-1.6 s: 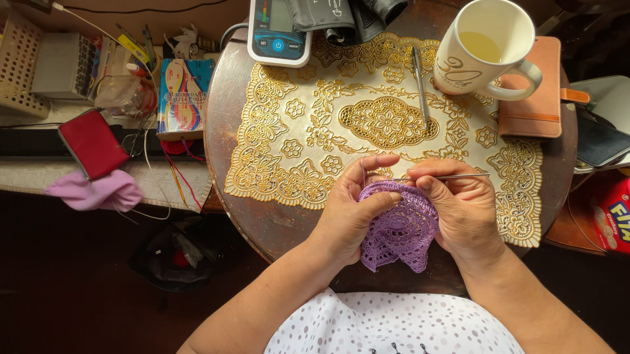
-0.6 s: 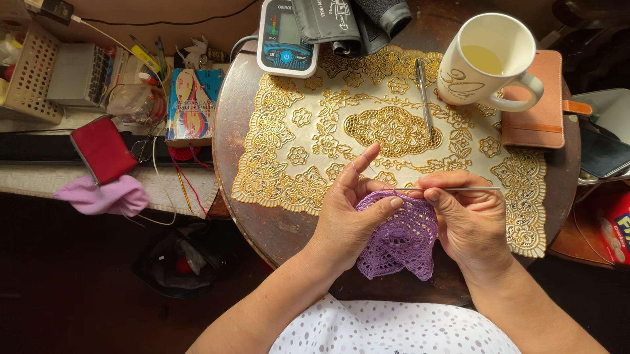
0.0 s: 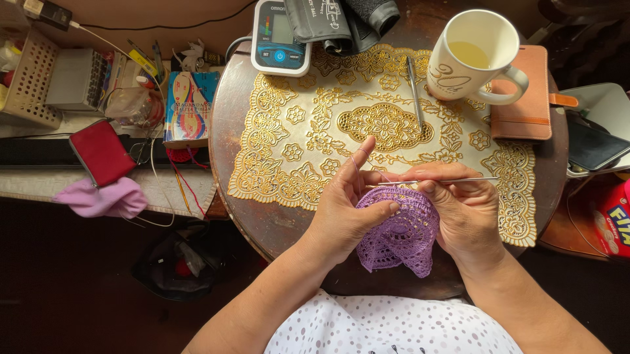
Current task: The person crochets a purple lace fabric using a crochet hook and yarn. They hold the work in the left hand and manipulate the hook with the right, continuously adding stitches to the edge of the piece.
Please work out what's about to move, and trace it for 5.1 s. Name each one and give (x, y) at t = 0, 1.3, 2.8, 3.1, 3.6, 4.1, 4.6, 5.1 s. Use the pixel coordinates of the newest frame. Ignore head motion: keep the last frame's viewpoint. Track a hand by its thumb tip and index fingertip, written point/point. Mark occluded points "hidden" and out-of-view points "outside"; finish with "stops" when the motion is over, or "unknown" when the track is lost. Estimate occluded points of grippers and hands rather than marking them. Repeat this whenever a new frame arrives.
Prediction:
silver crochet hook: (438, 181) (436, 198) (455, 176) (433, 217) (460, 181) (421, 210) (465, 177) (451, 192)
left hand: (397, 208)/(371, 140) (396, 205)/(374, 144) (396, 204)/(386, 150) (401, 202)/(380, 145) (397, 207)/(394, 162) (402, 206)/(387, 154) (397, 209)/(395, 161) (400, 211)/(393, 157)
right hand: (427, 187)/(423, 179) (414, 194)/(410, 185) (461, 175)/(441, 182) (408, 201)/(407, 193) (464, 181)/(444, 181) (406, 203)/(403, 192) (459, 178)/(445, 177) (436, 193)/(427, 188)

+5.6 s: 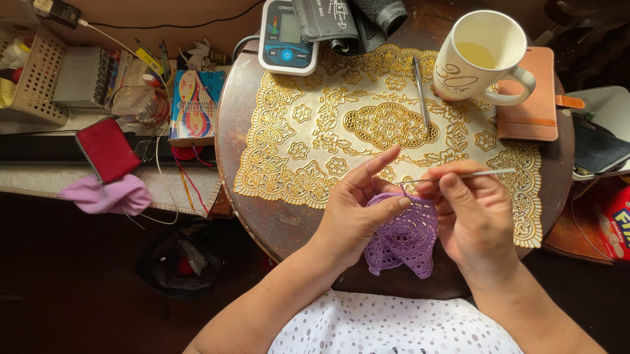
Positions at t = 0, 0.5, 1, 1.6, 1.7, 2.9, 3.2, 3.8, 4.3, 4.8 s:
purple crocheted lace piece: (401, 234) (404, 232) (426, 234) (407, 228) (405, 228) (398, 228) stops
silver crochet hook: (457, 176) (450, 178) (463, 182) (454, 183) (443, 190) (447, 164) (448, 163) (448, 163) (448, 163) (454, 162)
left hand: (406, 205)/(397, 152) (403, 201)/(394, 158) (371, 168)/(387, 195) (406, 205)/(376, 130) (408, 207)/(375, 132) (390, 195)/(376, 150) (387, 192)/(375, 149) (386, 189)/(371, 148) (391, 198)/(373, 144) (388, 196)/(374, 153)
right hand: (449, 174)/(438, 173) (441, 182)/(437, 173) (454, 187)/(447, 180) (431, 180)/(429, 176) (427, 183)/(429, 178) (439, 167)/(433, 165) (441, 166)/(434, 163) (439, 165)/(433, 163) (439, 167)/(432, 165) (446, 164)/(438, 164)

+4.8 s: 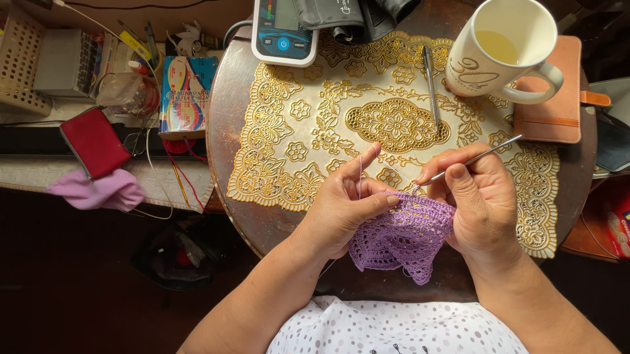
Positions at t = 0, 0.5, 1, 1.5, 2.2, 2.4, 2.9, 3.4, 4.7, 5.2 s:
purple crocheted lace piece: (402, 234) (399, 233) (397, 233) (393, 239) (405, 243) (410, 252) (392, 246) (410, 248) (408, 246) (404, 244)
silver crochet hook: (465, 164) (468, 165) (468, 169) (457, 213) (486, 205) (481, 178) (423, 220) (485, 184) (457, 185) (452, 181)
left hand: (392, 198)/(376, 149) (390, 197)/(373, 151) (389, 196)/(371, 148) (395, 203)/(367, 136) (398, 211)/(371, 140) (403, 210)/(378, 138) (399, 204)/(376, 141) (405, 209)/(389, 148) (409, 209)/(394, 153) (405, 203)/(388, 158)
right hand: (456, 166)/(447, 166) (454, 170)/(446, 168) (445, 174)/(441, 174) (422, 198)/(426, 195) (461, 203)/(463, 193) (478, 181)/(461, 179) (409, 212)/(405, 203) (481, 184)/(461, 183) (446, 185)/(432, 179) (446, 188)/(435, 181)

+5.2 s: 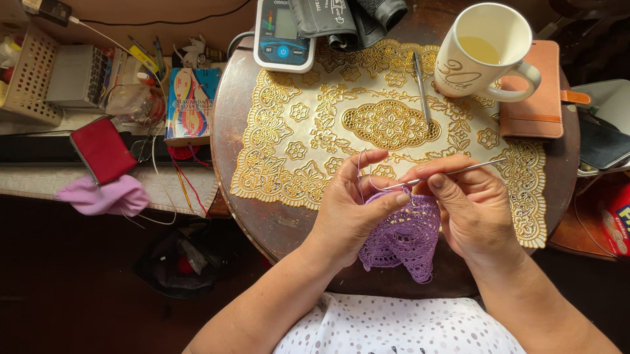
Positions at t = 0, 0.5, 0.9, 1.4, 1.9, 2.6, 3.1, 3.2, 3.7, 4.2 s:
purple crocheted lace piece: (400, 235) (402, 239) (398, 235) (397, 240) (398, 243) (392, 246) (391, 243) (389, 244) (399, 244) (420, 244)
silver crochet hook: (443, 174) (446, 174) (444, 172) (445, 175) (449, 183) (432, 185) (430, 179) (430, 182) (444, 180) (435, 179)
left hand: (400, 195)/(384, 156) (399, 191)/(385, 147) (392, 188)/(382, 148) (391, 187)/(383, 147) (389, 192)/(393, 149) (387, 193)/(389, 163) (380, 190)/(384, 159) (381, 192)/(385, 161) (355, 171)/(364, 157) (369, 200)/(368, 157)
right hand: (438, 181)/(427, 174) (412, 192)/(408, 186) (418, 187)/(407, 184) (415, 192)/(412, 179) (435, 187)/(415, 182) (402, 197)/(403, 191) (420, 191)/(407, 187) (421, 194)/(411, 183) (429, 184)/(420, 180) (445, 173)/(431, 175)

